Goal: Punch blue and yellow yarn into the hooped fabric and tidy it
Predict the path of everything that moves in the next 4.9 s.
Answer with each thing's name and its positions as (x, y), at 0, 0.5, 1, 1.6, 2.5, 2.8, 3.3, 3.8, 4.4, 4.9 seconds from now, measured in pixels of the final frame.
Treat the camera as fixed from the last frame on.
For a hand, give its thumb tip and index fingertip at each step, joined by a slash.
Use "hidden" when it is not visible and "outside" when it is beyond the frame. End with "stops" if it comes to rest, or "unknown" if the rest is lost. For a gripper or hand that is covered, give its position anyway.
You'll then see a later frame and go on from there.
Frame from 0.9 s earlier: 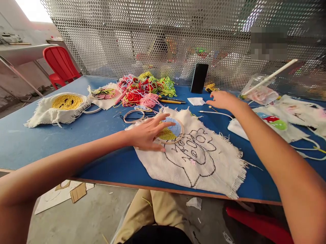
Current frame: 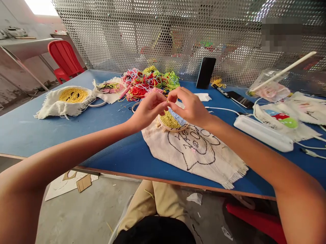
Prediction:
small metal hoop screw: (168, 103) (154, 115) (152, 118) (159, 126) hidden hidden hidden hidden hidden hidden
left hand: (171, 103)/(167, 105) (154, 112)/(153, 112) (150, 114)/(152, 113) (158, 132)/(157, 131) (162, 129)/(158, 130) (161, 126)/(154, 127) (159, 129)/(161, 124) (159, 128)/(157, 124) (159, 129)/(164, 125) (160, 127)/(156, 121)
right hand: (169, 103)/(169, 104) (171, 136)/(158, 110) (167, 131)/(156, 113) (162, 127)/(158, 110) (160, 123)/(159, 109) (159, 123)/(158, 108) (161, 122)/(161, 109) stops

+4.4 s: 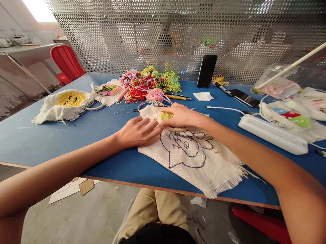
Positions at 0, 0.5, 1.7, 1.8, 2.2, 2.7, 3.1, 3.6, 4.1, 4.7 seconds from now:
left hand: (157, 132)/(163, 127) (159, 130)/(155, 123) (158, 127)/(149, 123) (157, 126)/(150, 124) (154, 122)/(153, 121) (155, 120)/(153, 116) (156, 120)/(151, 118) (156, 120)/(156, 119) (157, 119)/(153, 116) (157, 120)/(159, 112)
right hand: (161, 123)/(160, 113) (159, 124)/(159, 112) (163, 129)/(165, 109) (163, 128)/(165, 108) (162, 126)/(165, 107) (161, 125)/(166, 106) (163, 124)/(167, 106) (162, 124)/(166, 106) stops

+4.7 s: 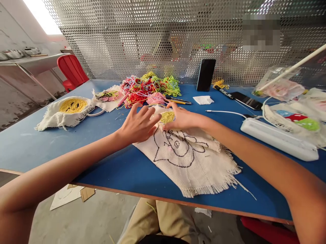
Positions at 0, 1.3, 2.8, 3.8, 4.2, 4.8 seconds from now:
left hand: (156, 125)/(157, 117) (156, 124)/(153, 117) (156, 123)/(154, 119) (157, 123)/(157, 119) (158, 123)/(157, 119) (159, 127)/(152, 123)
right hand: (162, 128)/(166, 109) (163, 128)/(167, 109) (163, 128)/(167, 109) (163, 128)/(167, 103) stops

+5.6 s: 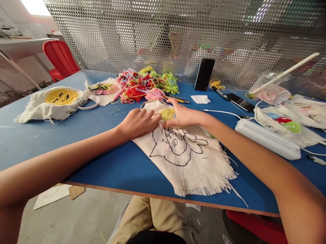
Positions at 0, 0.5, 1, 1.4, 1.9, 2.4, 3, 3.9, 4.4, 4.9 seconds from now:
left hand: (157, 121)/(155, 118) (157, 121)/(156, 115) (157, 119)/(155, 118) (156, 119)/(154, 119) (157, 118)/(154, 119) (157, 119)/(154, 118) (151, 115)/(151, 118) (156, 118)/(153, 116) stops

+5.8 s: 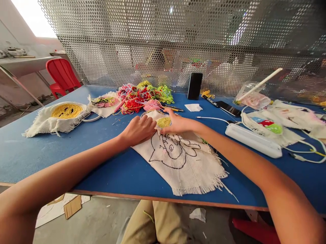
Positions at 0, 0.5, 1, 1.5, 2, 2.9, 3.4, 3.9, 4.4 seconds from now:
right hand: (160, 133)/(164, 109) (160, 133)/(164, 108) (160, 134)/(164, 109) (160, 133)/(163, 110) (161, 135)/(164, 109) (165, 130)/(165, 108) stops

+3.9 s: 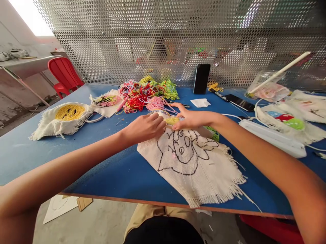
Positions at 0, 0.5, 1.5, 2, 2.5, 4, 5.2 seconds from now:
white fabric in hoop with blue and yellow yarn: (184, 150) (183, 150) (184, 151) (184, 151) (185, 150) (188, 152) (206, 140)
left hand: (163, 127)/(158, 126) (163, 128)/(158, 127) (163, 128)/(158, 130) (165, 125)/(158, 126) (166, 125)/(158, 125) (167, 129)/(165, 128) (183, 126)/(183, 113)
right hand: (172, 128)/(171, 105) (171, 129)/(172, 105) (174, 133)/(174, 104) (175, 130)/(174, 104) (176, 130)/(175, 104) (185, 140)/(173, 105) (197, 101)/(205, 106)

